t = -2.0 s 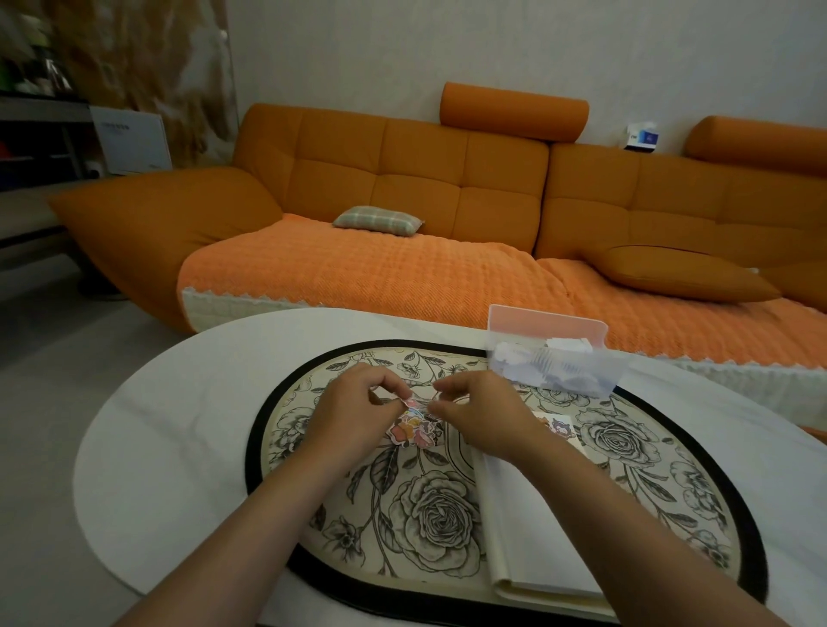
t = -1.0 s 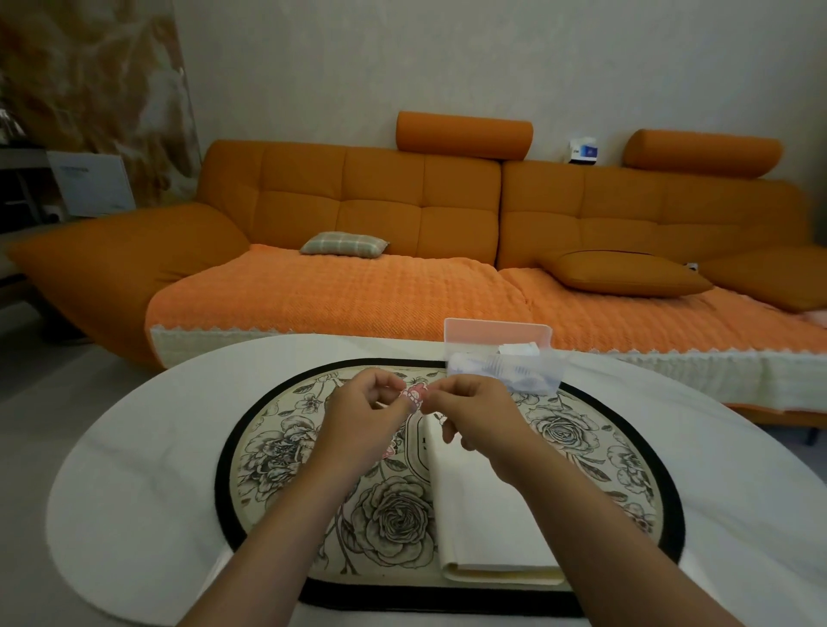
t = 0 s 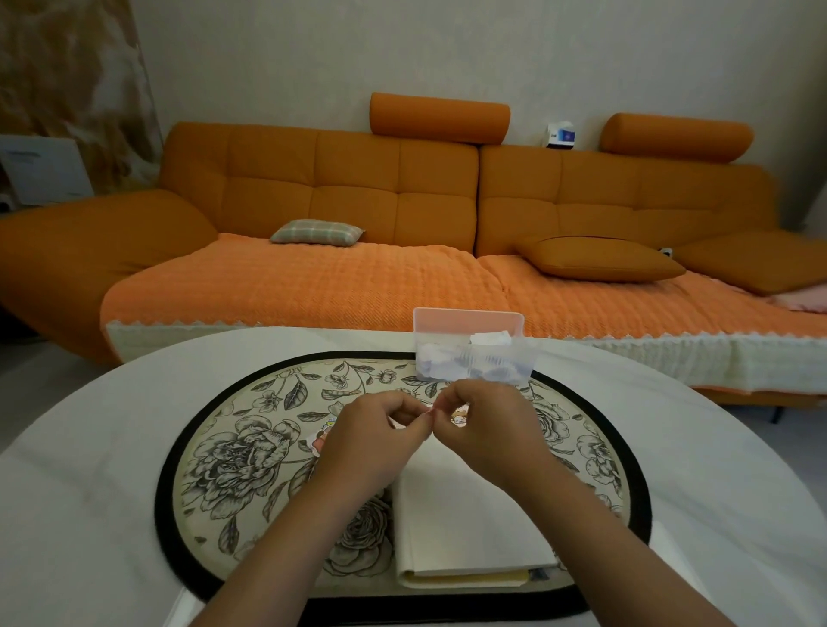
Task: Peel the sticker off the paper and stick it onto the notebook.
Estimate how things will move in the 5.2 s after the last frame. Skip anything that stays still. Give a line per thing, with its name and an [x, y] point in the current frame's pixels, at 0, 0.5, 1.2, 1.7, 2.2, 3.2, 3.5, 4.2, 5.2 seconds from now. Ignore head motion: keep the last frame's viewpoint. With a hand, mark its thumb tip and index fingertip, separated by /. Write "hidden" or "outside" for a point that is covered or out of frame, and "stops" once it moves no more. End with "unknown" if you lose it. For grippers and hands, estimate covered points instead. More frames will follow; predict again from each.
pink and purple cartoon sticker: [430, 410] [423, 386] [413, 398] [411, 397] [407, 390] [422, 386] [422, 388] [420, 385] [390, 386]
left hand: [431, 412]/[432, 418] [418, 389]/[425, 397] [413, 392]/[417, 404] [413, 392]/[415, 402] [404, 383]/[409, 396] [421, 388]/[418, 389] [418, 389]/[424, 396] [415, 385]/[421, 400] [386, 376]/[387, 387]
right hand: [433, 410]/[434, 413] [430, 393]/[429, 398] [429, 391]/[419, 405] [424, 393]/[417, 408] [422, 385]/[414, 398] [430, 386]/[422, 398] [427, 388]/[418, 403] [423, 385]/[417, 396] [439, 351]/[433, 358]

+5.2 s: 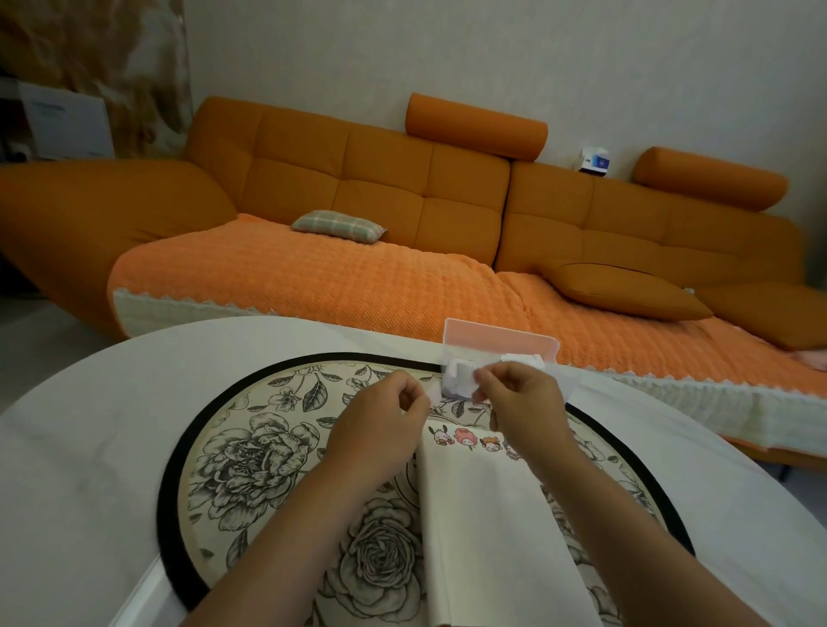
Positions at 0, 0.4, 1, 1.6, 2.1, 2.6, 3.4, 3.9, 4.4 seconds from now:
pink and purple cartoon sticker: [428, 402] [416, 388] [432, 417] [461, 406] [456, 412] [462, 414] [446, 460] [436, 460] [443, 469]
white sticker backing paper: [474, 376] [474, 344] hidden hidden hidden hidden hidden hidden hidden
left hand: [425, 391]/[425, 403] [409, 386]/[412, 398] [422, 407]/[427, 430] [433, 382]/[438, 414] [454, 416]/[462, 428] [448, 418]/[455, 428] [445, 460]/[443, 411] [442, 454]/[444, 406] [449, 468]/[445, 452]
right hand: [482, 371]/[475, 378] [474, 341]/[478, 330] [434, 428]/[437, 411] [461, 406]/[464, 414] [461, 403]/[459, 415] [471, 405]/[467, 424] [442, 453]/[468, 479] [437, 454]/[462, 427] [460, 494]/[445, 480]

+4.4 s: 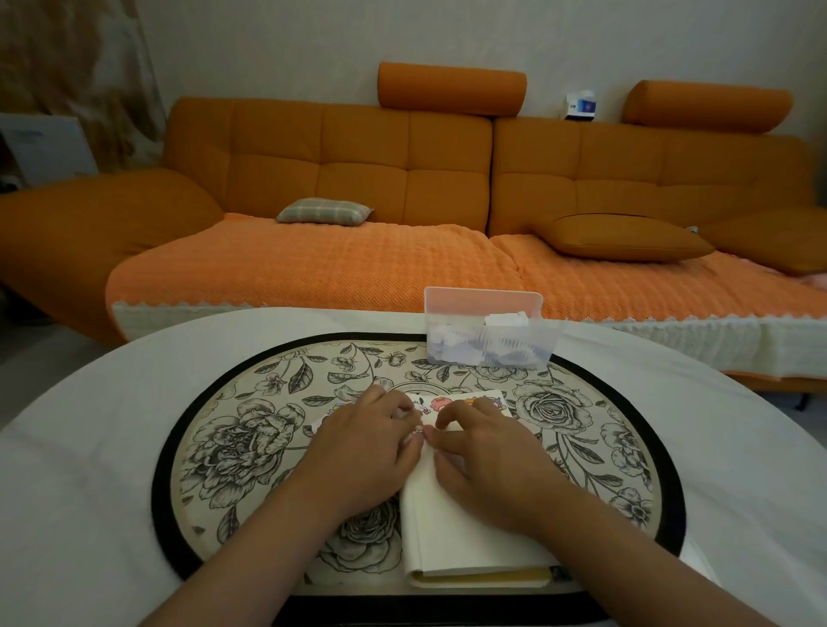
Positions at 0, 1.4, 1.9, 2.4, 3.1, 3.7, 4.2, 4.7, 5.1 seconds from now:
orange cartoon sticker: hidden hidden [335, 428] [332, 426] [358, 393] [410, 379] [429, 381] [414, 373] [416, 375]
left hand: [422, 428]/[425, 415] [421, 444]/[422, 428] [335, 421]/[334, 396] [331, 430]/[323, 415] [361, 394]/[343, 389] [409, 374]/[414, 380] [422, 382]/[432, 388] [413, 367]/[425, 378] [418, 374]/[425, 380]
right hand: [436, 452]/[425, 441] [433, 437]/[419, 426] [343, 415]/[339, 400] [336, 430]/[341, 415] [369, 393]/[370, 411] [426, 377]/[414, 388] [434, 380]/[433, 386] [427, 375]/[419, 379] [430, 373]/[420, 385]

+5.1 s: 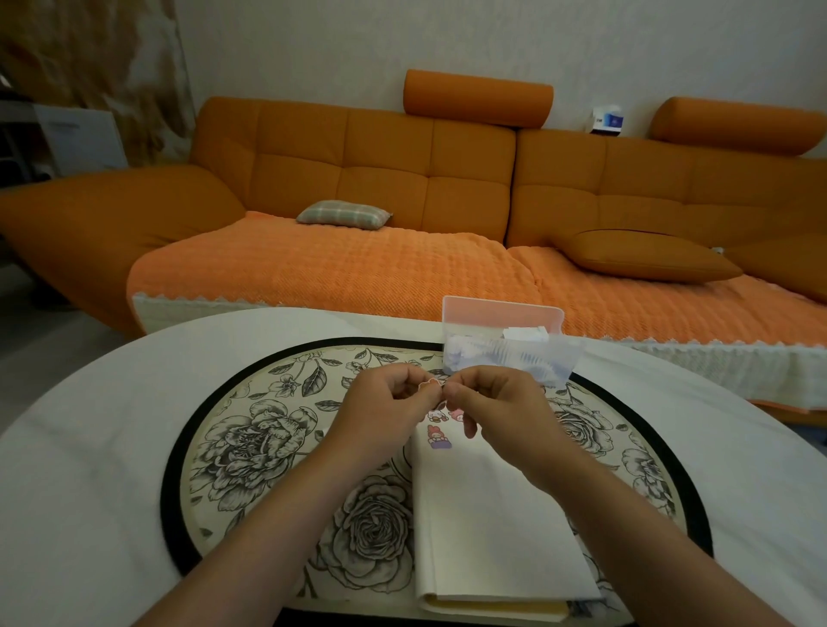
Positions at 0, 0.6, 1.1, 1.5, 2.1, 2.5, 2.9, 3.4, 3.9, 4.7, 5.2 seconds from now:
left hand: [437, 386]/[445, 393] [433, 384]/[441, 394] [438, 388]/[442, 396] [436, 381]/[438, 384] [440, 382]/[442, 391] [440, 382]/[443, 394] [439, 379]/[442, 391] [433, 373]/[438, 373] [436, 380]/[438, 374] [438, 377]/[443, 395] [437, 376]/[448, 387]

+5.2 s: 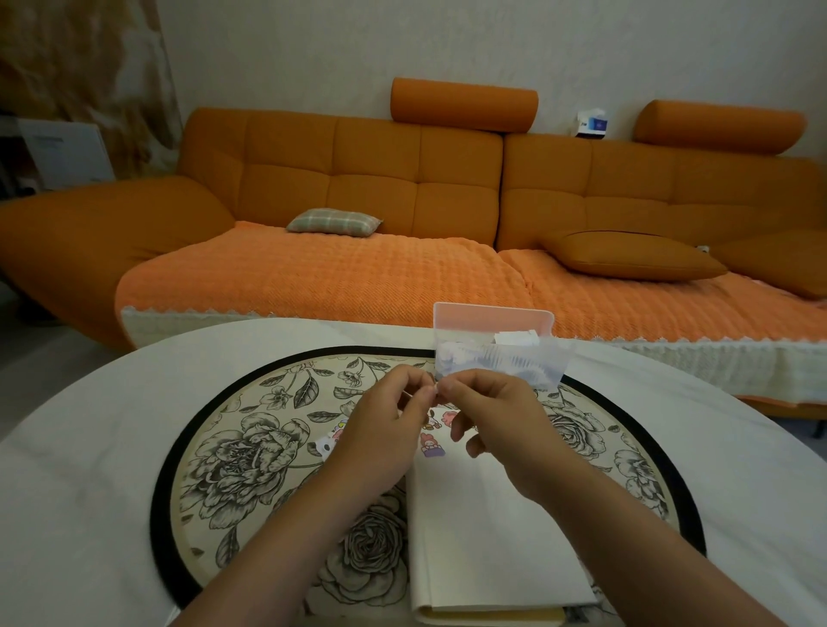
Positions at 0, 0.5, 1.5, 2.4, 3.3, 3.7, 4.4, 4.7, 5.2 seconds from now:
orange cartoon sticker: [433, 385] [439, 380] [392, 367] [414, 411] [440, 397] [447, 421] [467, 424] [458, 438] [455, 444]
white sticker backing paper: hidden [444, 373] [461, 332] hidden hidden hidden hidden hidden hidden
left hand: [428, 385]/[439, 396] [433, 379]/[442, 384] [380, 365]/[387, 377] [402, 404]/[404, 426] [430, 399]/[426, 420] [445, 413]/[427, 426] [423, 415]/[429, 389] [427, 425]/[433, 397] [438, 422]/[433, 397]
right hand: [443, 383]/[432, 393] [451, 377]/[445, 385] [469, 320]/[464, 328] [420, 412]/[422, 407] [460, 394]/[453, 410] [450, 410]/[452, 421] [464, 420]/[474, 438] [456, 430]/[480, 451] [451, 437]/[471, 454]

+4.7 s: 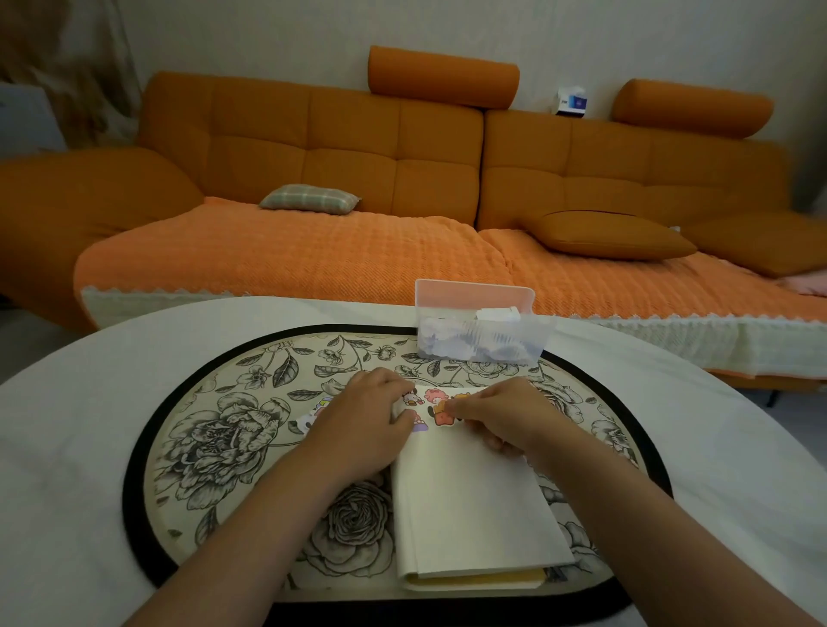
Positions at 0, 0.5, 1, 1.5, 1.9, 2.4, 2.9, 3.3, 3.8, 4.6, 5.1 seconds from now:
pale cartoon sticker: hidden hidden hidden hidden hidden hidden hidden [314, 418] [317, 418] [327, 394] [328, 383]
left hand: [411, 400]/[416, 373] [422, 397]/[416, 373] [426, 404]/[416, 374] [440, 440]/[443, 400] [439, 451]/[444, 435] [442, 449]/[432, 395] [374, 412]/[374, 370] [311, 423]/[311, 387] [316, 417]/[305, 427] [326, 391]/[327, 384] [313, 383]/[321, 382]
right hand: [440, 404]/[464, 424] [434, 412]/[454, 428] [434, 413]/[458, 390] [465, 445]/[455, 441] [461, 444]/[437, 411] [469, 454]/[457, 447] [413, 418]/[397, 393] [321, 421]/[324, 400] [320, 413]/[334, 419] [326, 398]/[343, 415] [338, 373]/[337, 389]

